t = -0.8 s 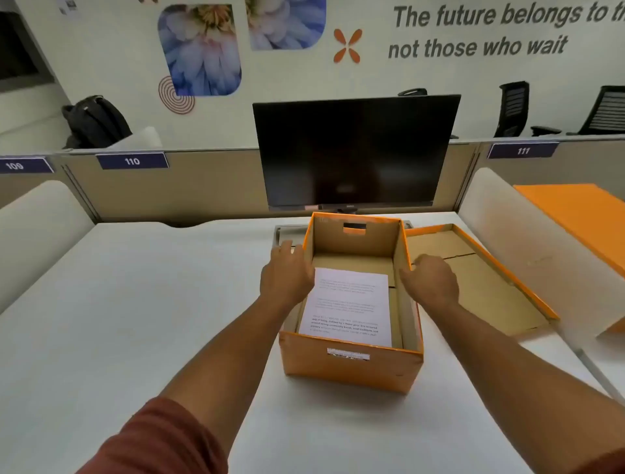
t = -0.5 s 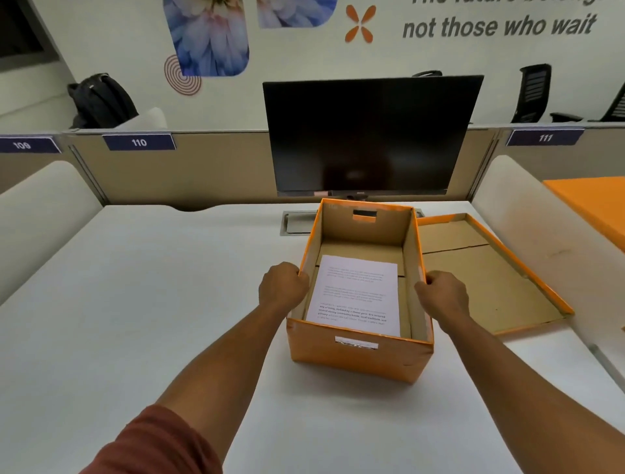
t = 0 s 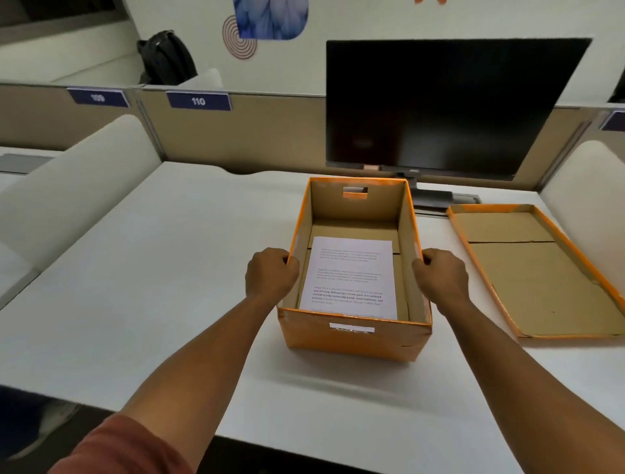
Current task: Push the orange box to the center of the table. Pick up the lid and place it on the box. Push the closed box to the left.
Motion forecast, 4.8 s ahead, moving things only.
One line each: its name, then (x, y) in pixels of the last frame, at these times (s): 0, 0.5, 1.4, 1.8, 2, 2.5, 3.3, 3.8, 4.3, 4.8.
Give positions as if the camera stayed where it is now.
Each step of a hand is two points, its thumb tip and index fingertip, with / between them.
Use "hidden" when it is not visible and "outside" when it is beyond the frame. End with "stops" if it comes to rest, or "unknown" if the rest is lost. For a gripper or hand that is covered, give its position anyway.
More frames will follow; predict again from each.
orange box lid: (537, 269) (537, 269) (563, 256) (486, 168) (483, 122) (366, 94) (348, 253) (352, 251) (358, 249) (357, 255)
left hand: (290, 259)/(289, 278) (325, 226)/(297, 214) (432, 233)/(428, 230) (409, 233)/(411, 228) (385, 229)/(391, 226) (303, 198)/(319, 198) (291, 258)/(288, 285) (295, 257)/(288, 279) (319, 208)/(297, 193) (317, 201)/(306, 197)
right hand: (420, 262)/(418, 274) (443, 277)/(447, 275) (532, 300)/(529, 302) (539, 226)/(541, 217) (547, 182)/(551, 168) (516, 174)/(502, 149) (447, 290)/(429, 309) (434, 290)/(431, 305) (397, 214)/(407, 201) (381, 208)/(389, 195)

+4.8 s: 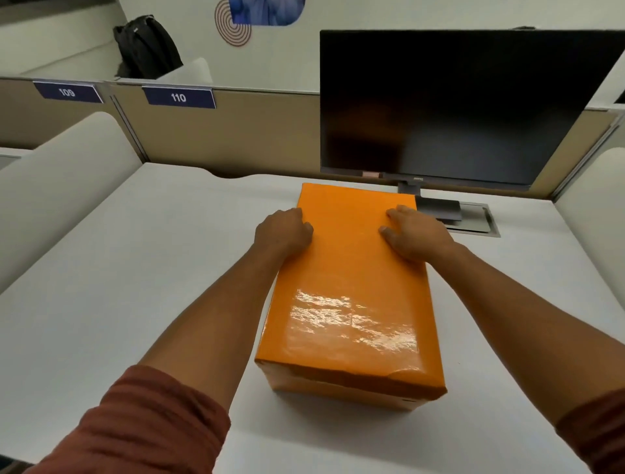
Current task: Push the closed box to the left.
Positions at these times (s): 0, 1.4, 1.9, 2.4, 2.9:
orange cardboard box: (347, 389) (203, 334) (71, 296) (51, 268) (47, 265)
orange box lid: (353, 283) (222, 240) (112, 213) (93, 198) (75, 194)
left hand: (309, 220)/(297, 213) (163, 217)/(168, 226) (62, 190)/(62, 192) (48, 178)/(44, 184) (55, 184)/(60, 179)
right hand: (381, 228)/(391, 211) (264, 228)/(278, 223) (148, 204)/(163, 205) (120, 194)/(151, 188) (108, 192)/(139, 193)

